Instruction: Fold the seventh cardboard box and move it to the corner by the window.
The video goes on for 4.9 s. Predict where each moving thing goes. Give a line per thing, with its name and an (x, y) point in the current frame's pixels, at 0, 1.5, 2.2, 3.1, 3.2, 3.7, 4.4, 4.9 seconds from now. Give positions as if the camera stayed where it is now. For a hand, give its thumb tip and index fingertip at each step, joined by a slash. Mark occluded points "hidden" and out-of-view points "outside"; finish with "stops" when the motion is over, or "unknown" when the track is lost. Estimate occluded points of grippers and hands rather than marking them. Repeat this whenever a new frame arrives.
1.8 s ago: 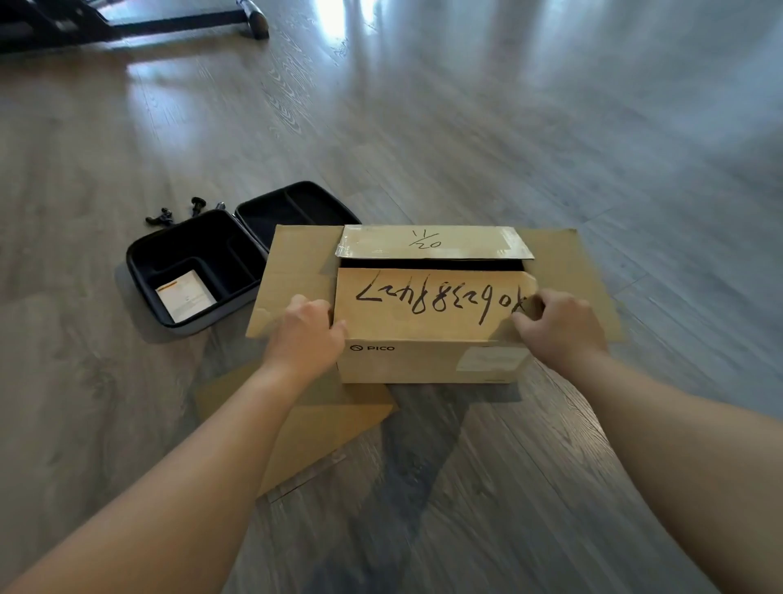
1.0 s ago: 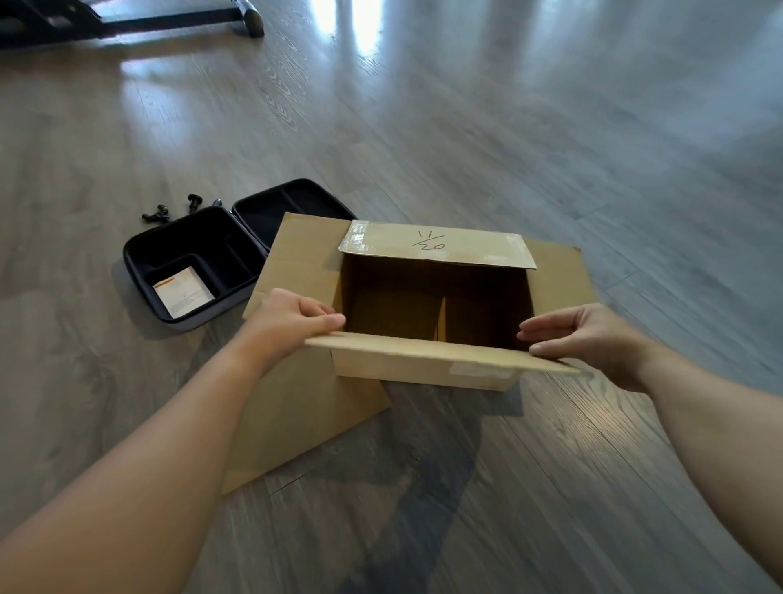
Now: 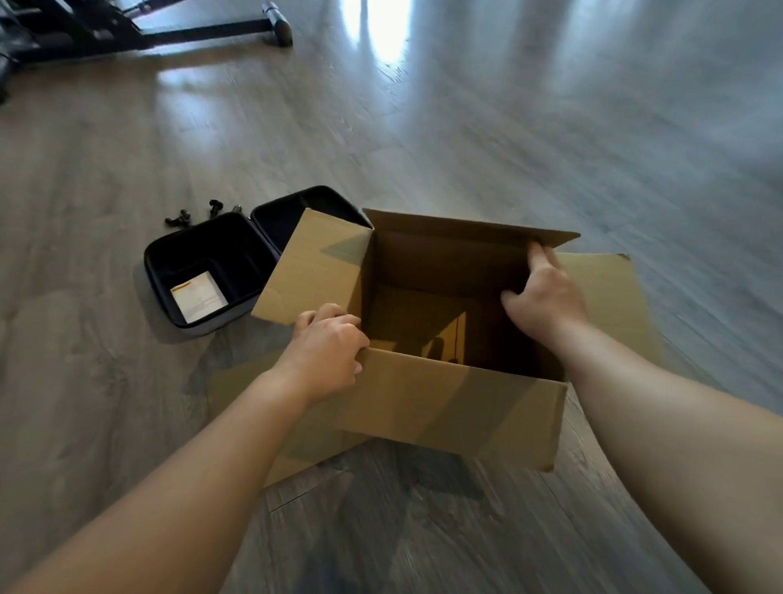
PICO cardboard box with handwriting: (459, 337) (518, 288) stops
flat cardboard sheet: (300, 429) (300, 429) (264, 413) (257, 409) (253, 405) (193, 359) (420, 263) (521, 273)
left hand: (364, 352)/(375, 340) (306, 374)/(290, 357) (243, 443)/(221, 447) (213, 456)/(206, 451) (209, 448)/(199, 443) (135, 407)/(123, 418) (350, 304)/(343, 301) (436, 303)/(437, 278)
right hand: (505, 290)/(531, 240) (375, 363)/(363, 307) (352, 401)/(366, 380) (337, 417)/(349, 400) (334, 413)/(348, 396) (287, 358)/(308, 344) (479, 292)/(494, 288) (567, 316)/(591, 300)

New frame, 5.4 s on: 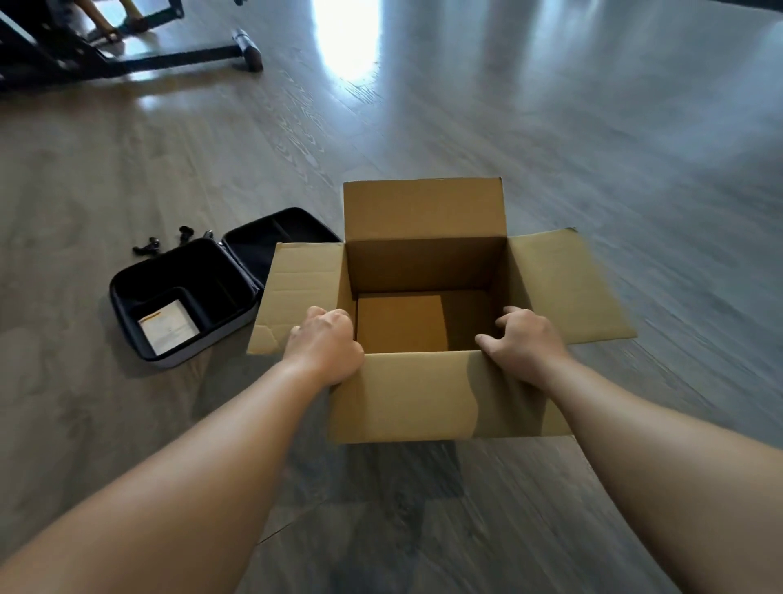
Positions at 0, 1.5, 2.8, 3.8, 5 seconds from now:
PICO cardboard box with handwriting: (434, 318) (315, 339) (319, 331) (363, 354) (317, 350)
left hand: (348, 342)/(352, 330) (165, 376)/(148, 322) (213, 367)/(219, 353) (267, 389)/(260, 349) (241, 354)/(213, 325)
right hand: (477, 334)/(496, 328) (437, 318)/(456, 275) (400, 331)/(419, 271) (430, 303)/(438, 265) (367, 317)/(384, 288)

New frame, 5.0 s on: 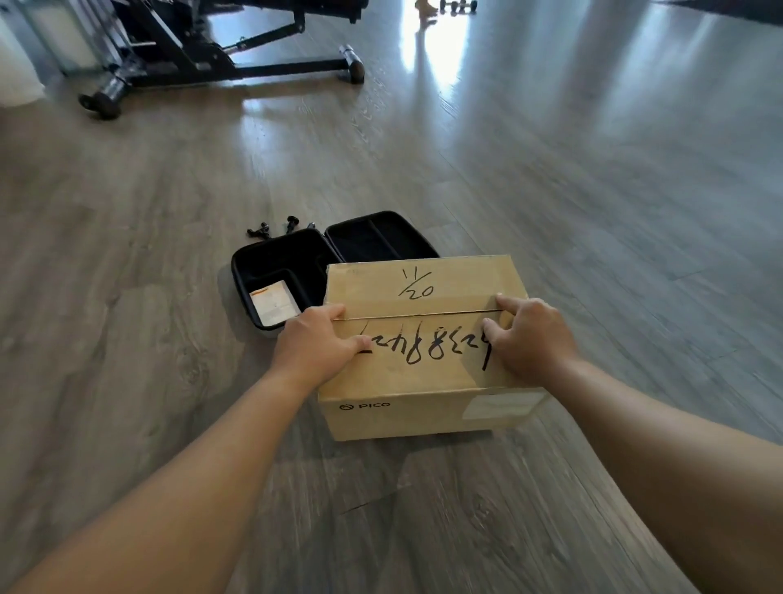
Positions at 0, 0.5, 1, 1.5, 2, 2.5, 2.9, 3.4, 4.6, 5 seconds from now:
PICO cardboard box with handwriting: (428, 343) (191, 168) hidden hidden hidden hidden hidden hidden hidden hidden
left hand: (373, 334)/(346, 304) outside unknown
right hand: (482, 320)/(496, 295) (316, 133)/(349, 96) unknown

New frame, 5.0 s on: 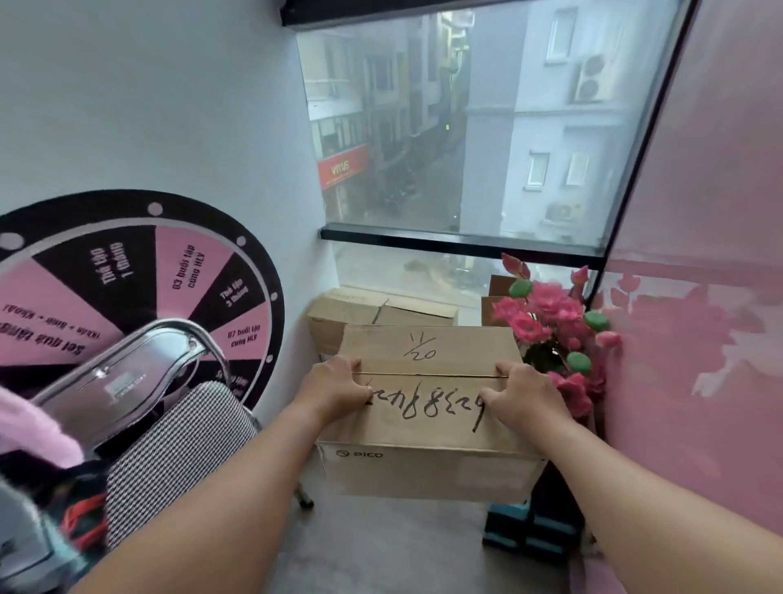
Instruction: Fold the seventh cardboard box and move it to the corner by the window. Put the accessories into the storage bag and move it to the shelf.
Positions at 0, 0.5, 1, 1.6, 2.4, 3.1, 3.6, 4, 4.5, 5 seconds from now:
PICO cardboard box with handwriting: (428, 407) (398, 295) (371, 260) (348, 269) (345, 266) hidden hidden hidden hidden hidden
left hand: (371, 389)/(366, 370) (363, 283)/(357, 273) (345, 255)/(338, 246) (326, 266)/(327, 257) (349, 256)/(348, 259) (449, 259)/(450, 266) (532, 343)/(539, 354) (635, 529)/(652, 550) outside unknown
right hand: (480, 390)/(483, 380) (429, 283)/(435, 277) (396, 253)/(398, 250) (367, 272)/(374, 269) (379, 260)/(390, 263) (466, 269)/(487, 283) (535, 388)/(564, 434) outside outside unknown

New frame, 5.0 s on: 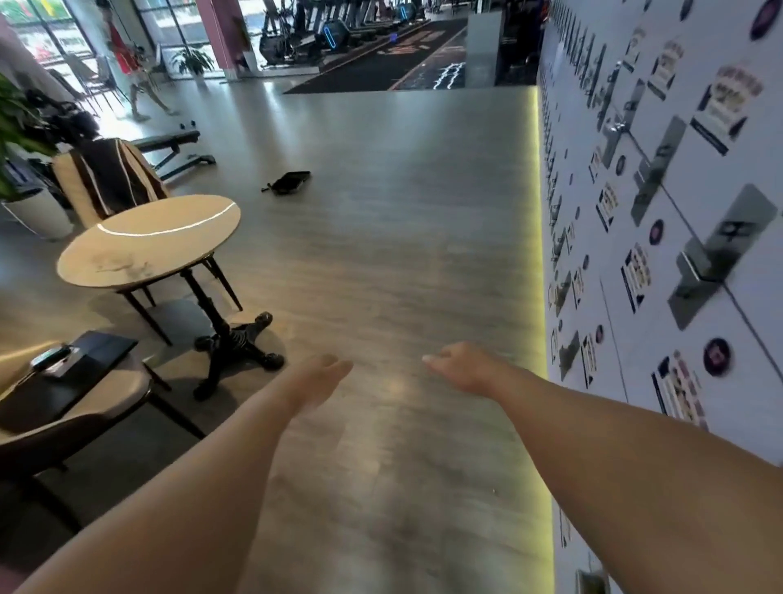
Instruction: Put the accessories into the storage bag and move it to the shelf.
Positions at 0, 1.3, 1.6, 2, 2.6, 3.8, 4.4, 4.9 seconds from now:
left hand: (351, 358)/(344, 365) (348, 141)/(345, 154) (331, 128)/(328, 139) (315, 112)/(312, 122) (278, 98)/(276, 107) (235, 104)/(235, 111) (247, 146)/(246, 153) (259, 185)/(258, 188)
right hand: (419, 357)/(438, 369) (375, 143)/(383, 152) (355, 126)/(363, 137) (341, 113)/(348, 123) (297, 97)/(303, 105) (248, 101)/(254, 108) (252, 142)/(257, 145) (264, 183)/(266, 184)

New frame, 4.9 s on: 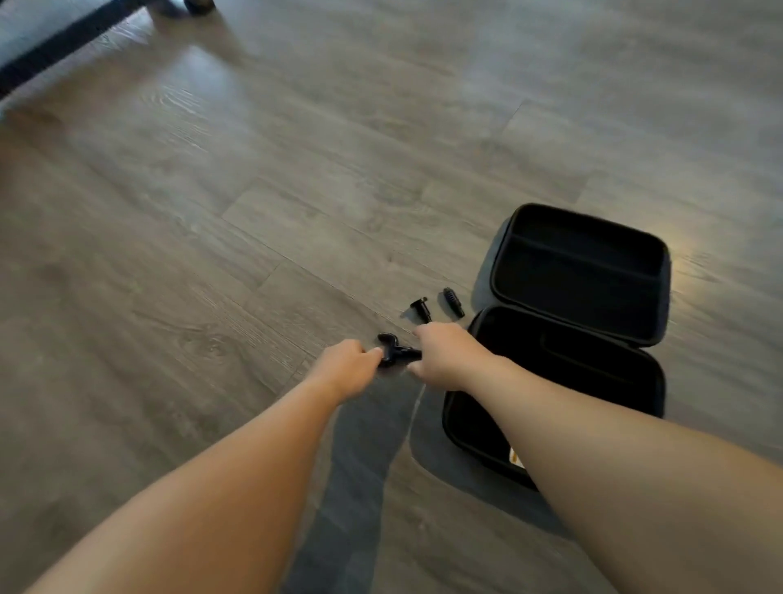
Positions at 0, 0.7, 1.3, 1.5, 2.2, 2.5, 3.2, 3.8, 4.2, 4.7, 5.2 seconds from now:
black angled camera mount: (395, 352) (409, 328) (511, 369) (502, 361) (510, 367) (510, 367) (510, 367) (510, 367) (510, 367) hidden hidden
black thumb screw: (421, 309) (421, 309) (421, 309) (421, 309) (421, 309) (421, 316) (510, 310) (610, 392) (609, 394) stops
left hand: (377, 351)/(368, 366) (386, 323)/(388, 324) (495, 346)/(499, 350) (491, 342)/(496, 343) (413, 322)/(417, 298) (415, 320)/(422, 323) (503, 309)/(493, 316) (588, 392)/(577, 400) (519, 316)/(512, 328) (443, 306)/(449, 283) (432, 310)/(435, 307)
right hand: (412, 364)/(422, 356) (427, 341)/(425, 339) (497, 381)/(511, 386) (509, 365)/(512, 374) (438, 326)/(439, 318) (437, 321)/(431, 324) (517, 323)/(514, 322) (618, 407)/(610, 405) (529, 321)/(530, 321) (470, 307)/(466, 311) (476, 322)/(462, 325)

